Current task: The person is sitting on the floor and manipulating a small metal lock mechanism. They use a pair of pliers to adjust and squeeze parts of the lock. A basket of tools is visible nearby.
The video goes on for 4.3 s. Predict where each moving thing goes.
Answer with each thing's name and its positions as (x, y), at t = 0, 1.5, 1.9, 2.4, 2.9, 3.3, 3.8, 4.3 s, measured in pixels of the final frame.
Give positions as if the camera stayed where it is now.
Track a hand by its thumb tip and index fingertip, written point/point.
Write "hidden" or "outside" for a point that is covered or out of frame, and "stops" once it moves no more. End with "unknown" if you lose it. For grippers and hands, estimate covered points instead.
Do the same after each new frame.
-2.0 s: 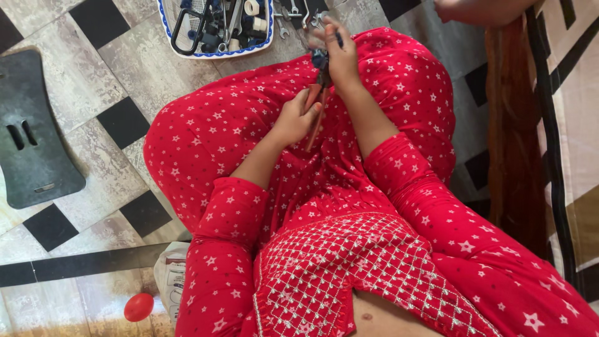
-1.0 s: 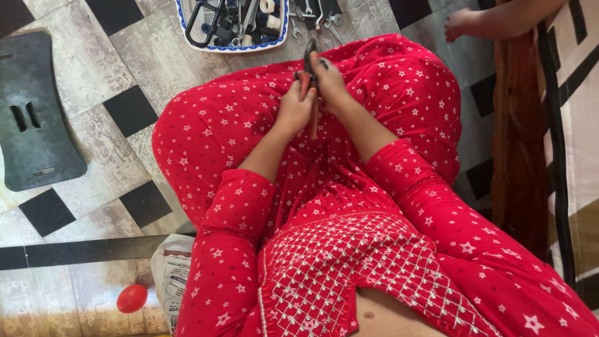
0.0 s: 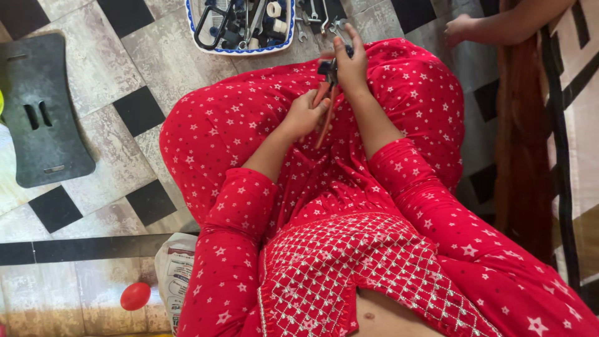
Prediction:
orange-handled pliers: (328, 92) outside (261, 47) stops
small black lock mechanism: (333, 62) (320, 72) (318, 65) (320, 90) (315, 80) (304, 71) (324, 91) (320, 91)
small silver wrench: (341, 39) (341, 39) hidden hidden hidden (341, 29) (318, 77) (313, 80)
left hand: (327, 101)/(329, 100) (279, 17)/(255, 3) (324, 74)/(318, 57) (329, 82)/(322, 82) (314, 78)/(306, 72) (313, 55)/(306, 52) (319, 76)/(319, 93) (315, 77)/(315, 93)
right hand: (337, 41)/(347, 26) (311, 64)/(317, 55) (346, 35)/(342, 29) (348, 43)/(351, 41) (342, 62)/(349, 56) (345, 24)/(350, 23) (348, 98)/(348, 87) outside

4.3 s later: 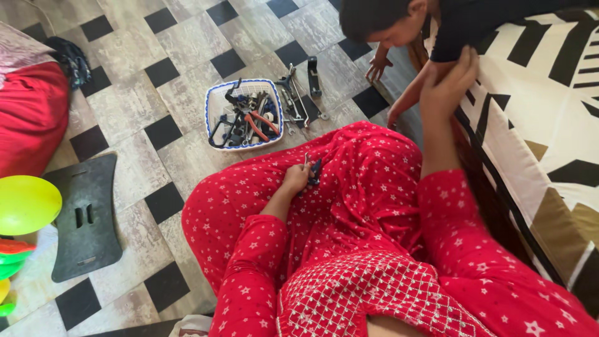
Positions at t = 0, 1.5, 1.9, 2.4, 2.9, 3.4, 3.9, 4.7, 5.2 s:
small black lock mechanism: (314, 172) (311, 170) (306, 182) (305, 201) (313, 198) (308, 172) (298, 178) (305, 166) (308, 161)
small silver wrench: (306, 162) (304, 160) (300, 170) (300, 191) (309, 188) (305, 157) (287, 162) (295, 166) (300, 172)
left hand: (309, 162)/(311, 175) (308, 163)/(308, 175) (303, 174)/(303, 187) (302, 196)/(302, 207) (310, 190)/(309, 201) (304, 165)/(308, 167) (288, 166)/(297, 165) (296, 170)/(302, 177) (299, 175)/(302, 179)

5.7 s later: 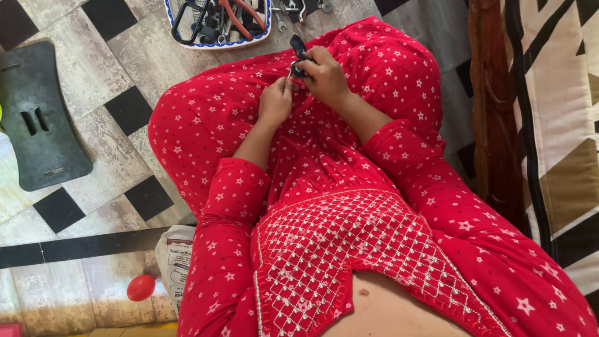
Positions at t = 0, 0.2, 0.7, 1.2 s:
small black lock mechanism: (299, 57) (299, 57) (299, 56) (309, 49)
right hand: (303, 74)/(299, 65) (302, 74)/(299, 65) (300, 70)/(301, 61) (316, 45)/(314, 41)

